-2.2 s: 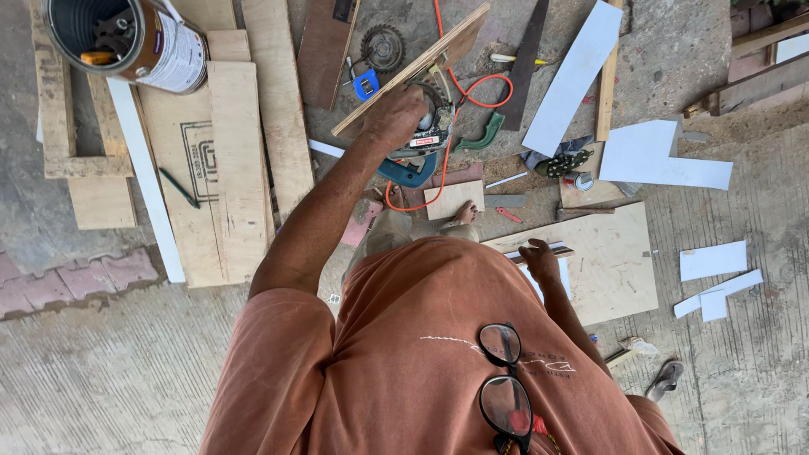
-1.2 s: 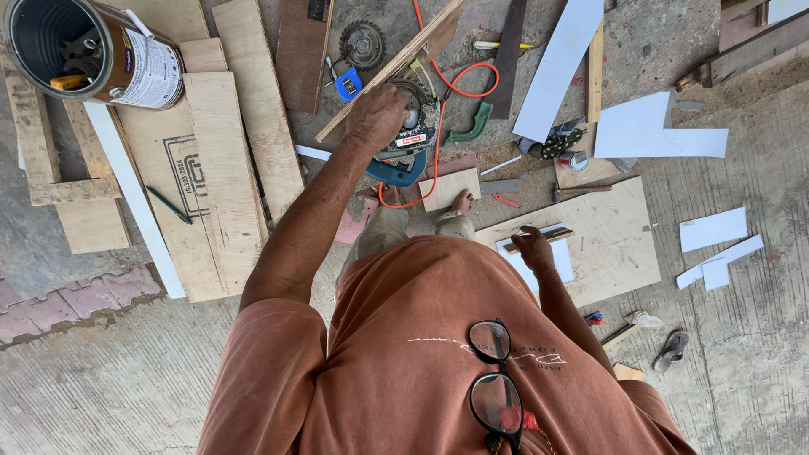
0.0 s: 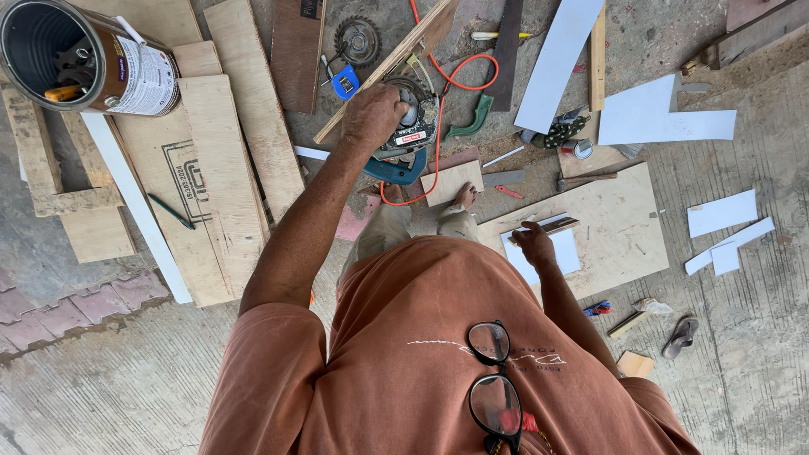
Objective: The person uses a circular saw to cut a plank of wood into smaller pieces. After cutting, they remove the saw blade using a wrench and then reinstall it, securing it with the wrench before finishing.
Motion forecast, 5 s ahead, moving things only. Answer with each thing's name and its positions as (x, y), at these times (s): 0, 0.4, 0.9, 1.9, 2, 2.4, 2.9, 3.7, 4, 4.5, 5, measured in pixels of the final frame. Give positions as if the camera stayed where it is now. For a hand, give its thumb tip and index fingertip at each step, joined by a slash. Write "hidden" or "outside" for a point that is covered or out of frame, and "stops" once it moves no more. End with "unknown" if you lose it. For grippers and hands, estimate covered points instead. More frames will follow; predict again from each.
round black blade washer: hidden hidden hidden hidden hidden hidden hidden (410, 109) (418, 114) (467, 76) hidden
left hand: (407, 110)/(394, 106) (408, 113)/(400, 103) (406, 111)/(400, 104) (396, 115)/(406, 114) (395, 114)/(409, 111) (395, 111)/(407, 109) (414, 107)/(408, 98) (394, 126)/(397, 129) (404, 149)/(408, 151) (385, 138)/(390, 143) (402, 103)/(389, 92)
right hand: (507, 227)/(520, 218) (506, 229)/(517, 219) (505, 228)/(517, 219) (501, 228)/(513, 219) (501, 227)/(512, 217) (500, 219)/(511, 208) (477, 193)/(486, 177) (411, 115)/(402, 94) (425, 121)/(416, 96) (471, 53)/(457, 48) (425, 86)/(427, 73)

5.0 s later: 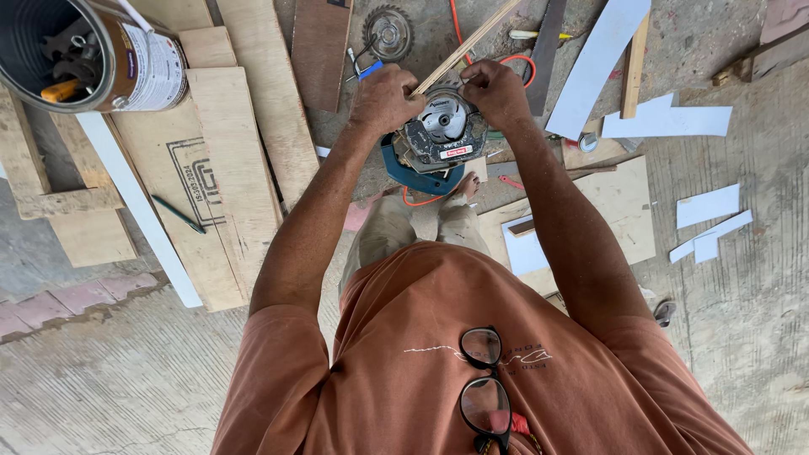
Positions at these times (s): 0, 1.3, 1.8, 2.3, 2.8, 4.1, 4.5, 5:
shiny silver saw blade: (444, 119) (430, 99) (438, 104) (480, 120) (550, 44) (552, 32) stops
dark worn saw blade: (387, 33) (387, 33) (387, 33) (387, 33) (387, 40) (444, 121) (433, 109) (432, 111)
left hand: (430, 101)/(415, 88) (401, 85)/(404, 90) (413, 88)/(412, 76) (397, 80)/(391, 88) (394, 60)/outside (417, 136)/(415, 140) (412, 138)/(384, 120) (415, 146)/(393, 131)
right hand: (456, 84)/(459, 71) (456, 91)/(458, 72) (458, 83)/(464, 74) (494, 90)/(493, 84) (565, 55)/(588, 36) (461, 112)/(460, 103) (448, 91)/(451, 79) (449, 94)/(451, 86)

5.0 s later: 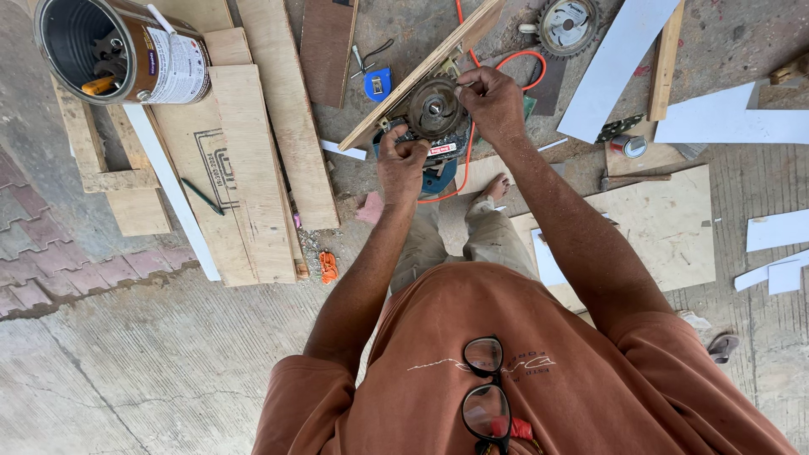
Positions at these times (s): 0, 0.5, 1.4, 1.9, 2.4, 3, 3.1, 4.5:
left hand: (424, 144)/(405, 128) (428, 141)/(412, 127) (438, 145)/(420, 125) (440, 147)/(427, 131) (434, 144)/(425, 129) (436, 145)/(425, 128) (436, 144)/(425, 127) (449, 93)/(442, 78)
right hand: (460, 91)/(462, 83) (457, 85)/(460, 79) (439, 56)/(447, 51) (469, 102)/(474, 89) (457, 83)/(462, 76) (459, 100)/(466, 97) (458, 98)/(465, 94) (461, 118)/(460, 75)

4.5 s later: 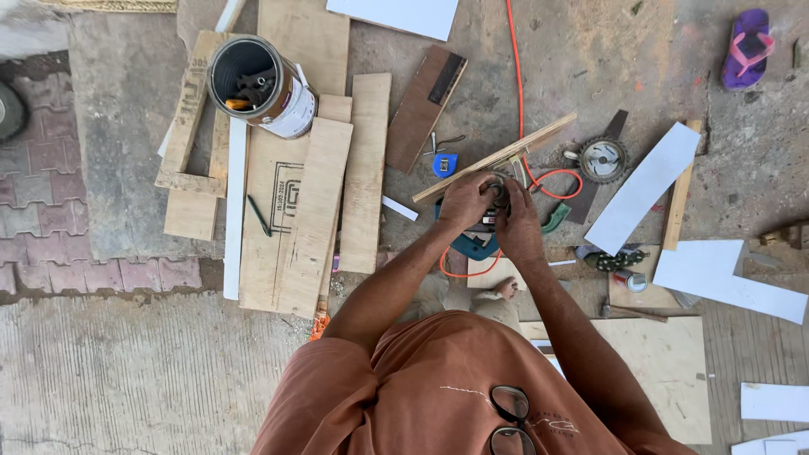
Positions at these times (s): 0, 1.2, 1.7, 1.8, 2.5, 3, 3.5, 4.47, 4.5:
round black blade washer: (493, 192) (480, 198) (478, 196) (478, 196) (475, 194) (478, 197) (480, 199) hidden hidden
left hand: (499, 188)/(495, 176) (483, 209)/(480, 192) (480, 195)/(486, 184) (470, 194)/(467, 189) (469, 175)/(474, 164) (483, 193)/(481, 183) (479, 192)/(481, 183) (492, 192)/(479, 191) (495, 193)/(477, 193)
right hand: (503, 211)/(510, 178) (477, 225)/(498, 187) (471, 221)/(487, 180) (465, 217)/(481, 175) (470, 216)/(488, 179) (472, 205)/(490, 170) (475, 202)/(496, 164) (473, 201)/(504, 161) (474, 201)/(504, 160)

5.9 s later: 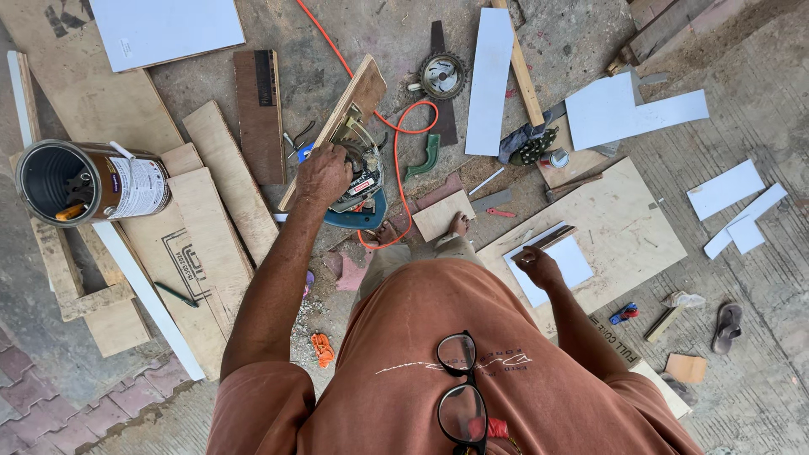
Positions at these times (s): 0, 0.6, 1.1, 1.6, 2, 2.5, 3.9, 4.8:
left hand: (353, 161)/(340, 151) (345, 160)/(327, 172) (340, 156)/(324, 163) (350, 157)/(330, 153) (347, 162)/(326, 165) (354, 157)/(339, 147) (355, 149)/(351, 140) (348, 154)/(345, 144)
right hand: (508, 257)/(519, 238) (515, 241)/(524, 225) (522, 245)/(529, 228) (527, 238)/(534, 221) (527, 238)/(534, 222) (529, 228)/(533, 212) (538, 205)/(531, 205) (536, 227)/(538, 209)

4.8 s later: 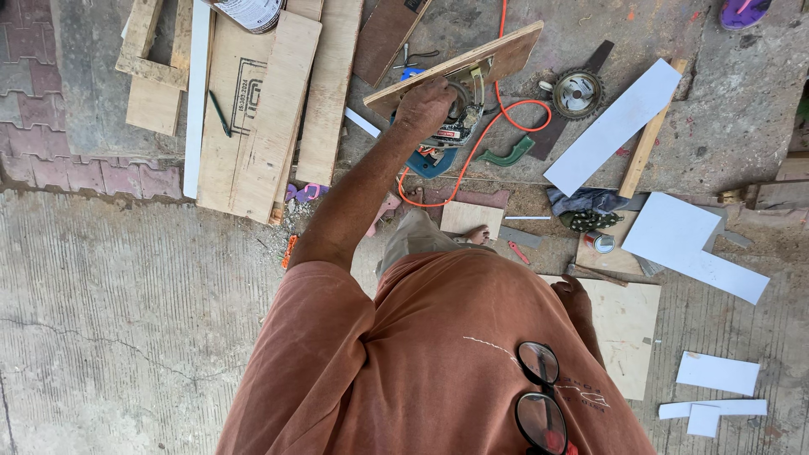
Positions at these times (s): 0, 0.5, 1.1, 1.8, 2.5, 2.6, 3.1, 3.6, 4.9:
teal circular saw with plywood base: (441, 126) (439, 128) (444, 129) (437, 131) (436, 130) (437, 130) (432, 131) (450, 139) (466, 166)
small T-handle socket wrench: (406, 56) (406, 56) (406, 56) (406, 56) (406, 56) (406, 56) (406, 56) hidden (418, 68)
left hand: (446, 104)/(450, 94) (445, 105)/(449, 96) (450, 100)/(451, 84) (449, 109)/(436, 105) (445, 103)/(441, 94) (447, 103)/(439, 95) (438, 105)/(434, 96) (457, 112)/(456, 104) (422, 83)/(427, 76)
right hand: (549, 284)/(561, 271) (545, 288)/(558, 276) (549, 281)/(559, 264) (543, 278)/(555, 266) (541, 278)/(554, 266) (541, 279)/(555, 266) (528, 268)/(541, 254) (506, 232)/(513, 214) (518, 154)/(524, 128)

